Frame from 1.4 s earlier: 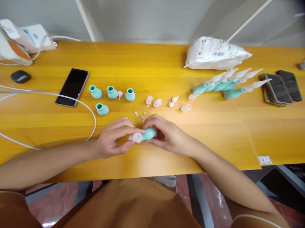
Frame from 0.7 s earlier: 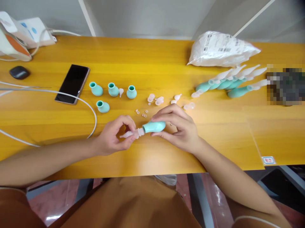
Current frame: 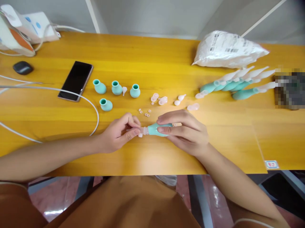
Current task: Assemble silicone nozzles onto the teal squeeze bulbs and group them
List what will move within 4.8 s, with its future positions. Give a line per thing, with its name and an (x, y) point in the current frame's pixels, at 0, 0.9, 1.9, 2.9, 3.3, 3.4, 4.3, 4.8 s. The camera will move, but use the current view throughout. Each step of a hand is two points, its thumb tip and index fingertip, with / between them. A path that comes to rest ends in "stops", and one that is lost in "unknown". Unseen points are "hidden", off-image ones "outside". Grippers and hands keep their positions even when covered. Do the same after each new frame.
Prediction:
teal squeeze bulb: (158, 130) (158, 129) (158, 131) (157, 132) (157, 132) (156, 132) (156, 133) (152, 126)
left hand: (139, 131)/(135, 132) (141, 132)/(135, 131) (142, 134)/(136, 136) (141, 137)/(133, 143) (141, 140)/(133, 144) (140, 139)/(133, 144) (140, 132)/(135, 125) (138, 137)/(134, 128)
right hand: (162, 132)/(156, 130) (159, 131)/(154, 129) (155, 140)/(152, 124) (152, 142)/(150, 126) (152, 142)/(150, 129) (153, 142)/(150, 128) (160, 133)/(150, 130) (151, 132)/(152, 127)

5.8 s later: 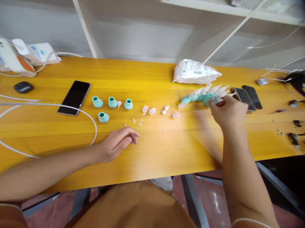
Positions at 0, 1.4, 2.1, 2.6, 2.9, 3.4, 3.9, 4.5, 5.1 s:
white silicone nozzle tip: (164, 112) (164, 112) (164, 112) (167, 110) (149, 133) (142, 137) (141, 137) (141, 142) (141, 143)
tiny translucent ring valve: (133, 120) (133, 120) (136, 120) (137, 133) (139, 138) (137, 137) hidden hidden hidden
left hand: (130, 139)/(138, 138) (131, 137)/(136, 136) (130, 128)/(137, 122) (136, 134)/(135, 134) (139, 141)/(137, 139) (138, 139)/(137, 139) (140, 141)/(138, 140) (142, 145)/(137, 143) (142, 147)/(136, 143)
right hand: (211, 103)/(217, 106) (204, 92)/(202, 95) (169, 112)/(168, 111) (171, 113)/(171, 114) (153, 135)/(156, 134) (146, 140)/(150, 140) (145, 140)/(148, 140) (145, 143)/(147, 142) (145, 144)/(147, 143)

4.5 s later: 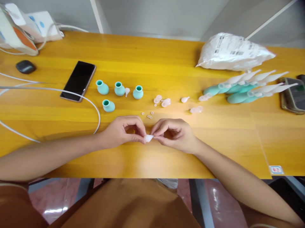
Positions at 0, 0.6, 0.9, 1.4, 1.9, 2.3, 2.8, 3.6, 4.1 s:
white silicone nozzle tip: (149, 138) (148, 139) (148, 137) (147, 139) (143, 135) (143, 129) (142, 128) (145, 128) (145, 128)
clear plastic connector tube: (166, 103) (166, 103) (166, 103) (166, 103) (166, 103) (166, 103) (170, 102) (150, 144) (148, 143)
left hand: (151, 143)/(143, 139) (151, 145)/(143, 139) (150, 144)/(142, 137) (149, 146)/(148, 138) (142, 137)/(146, 135) (141, 129)/(144, 128) (140, 131)/(145, 128) (146, 148)/(151, 151) (145, 147)/(145, 148)
right hand: (154, 139)/(156, 139) (153, 141)/(156, 140) (153, 140)/(155, 138) (153, 137)/(152, 137) (155, 134)/(152, 134) (174, 108)/(169, 98) (169, 105)/(168, 98) (155, 149)/(153, 141) (158, 123)/(148, 119)

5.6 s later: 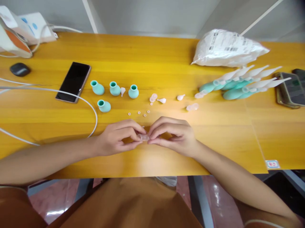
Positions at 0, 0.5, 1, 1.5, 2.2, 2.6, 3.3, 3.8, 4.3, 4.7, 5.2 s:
clear plastic connector tube: (144, 137) (143, 138) (143, 137) (144, 134) (145, 135) (154, 123) (155, 124) (154, 125) (151, 128) stops
left hand: (141, 143)/(139, 144) (142, 144)/(140, 144) (141, 143)/(138, 144) (142, 140)/(135, 140) (143, 141)/(137, 140) (140, 129)/(139, 123) (136, 128)/(138, 128) (140, 130)/(138, 127) (142, 132)/(140, 129) stops
right hand: (149, 145)/(150, 141) (149, 145)/(148, 140) (149, 145)/(147, 139) (149, 143)/(145, 131) (148, 144)/(142, 131) (154, 128)/(152, 119) (156, 129)/(154, 119) (154, 131)/(155, 121) (152, 133)/(154, 128) (153, 132)/(154, 129) (153, 135)/(153, 133)

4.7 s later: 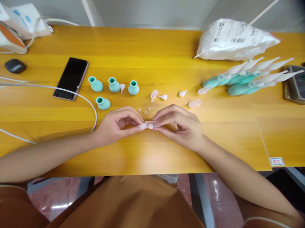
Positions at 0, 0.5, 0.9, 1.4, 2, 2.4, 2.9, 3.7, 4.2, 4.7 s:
white silicone nozzle tip: (142, 126) (143, 126) (142, 126) (142, 128) (141, 130) (141, 131) (156, 128) (219, 99) (172, 91) (160, 97)
clear plastic connector tube: (151, 125) (150, 127) (149, 128) (149, 129) (148, 130) (148, 131) (178, 121) (222, 105) hidden hidden
teal squeeze bulb: (133, 88) (133, 88) (133, 88) (133, 88) (133, 88) (133, 88) (133, 88) (133, 88) (133, 88) (143, 99)
left hand: (143, 130)/(142, 127) (143, 130)/(141, 127) (144, 130)/(140, 127) (144, 133)/(139, 130) (141, 134)/(138, 134) (141, 137)/(135, 139) (140, 143)/(144, 132) (137, 136)/(141, 137) (135, 135)/(139, 138) (133, 129)/(134, 134)
right hand: (154, 130)/(155, 127) (153, 132)/(154, 131) (152, 135)/(153, 133) (151, 137)/(153, 134) (149, 138)/(153, 134) (148, 138)/(153, 134) (159, 127)/(154, 127) (204, 97)/(201, 96) (160, 91)/(156, 87) (145, 95)/(141, 90)

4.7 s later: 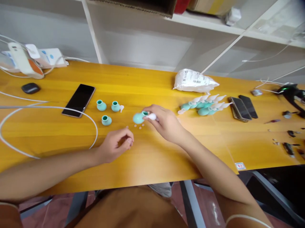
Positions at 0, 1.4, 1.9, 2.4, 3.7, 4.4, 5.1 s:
white silicone nozzle tip: (152, 117) (167, 131) (156, 138) hidden hidden (157, 136) (157, 138)
clear plastic connector tube: hidden (157, 132) (149, 139) (148, 139) (150, 137) (150, 136) (151, 139)
teal squeeze bulb: (140, 118) (139, 140) (135, 141) (136, 139) (139, 140) (138, 139) (139, 143)
left hand: (132, 142)/(133, 145) (139, 146)/(139, 141) (136, 144)/(133, 147) (133, 139)/(130, 150) (143, 147)/(137, 143) (142, 146)/(137, 141) (141, 149)/(139, 144)
right hand: (141, 115)/(138, 112) (156, 136)/(152, 130) (150, 144)/(149, 138) (153, 140)/(149, 141) (153, 140)/(149, 139) (151, 139)/(147, 136) (151, 142)/(147, 139)

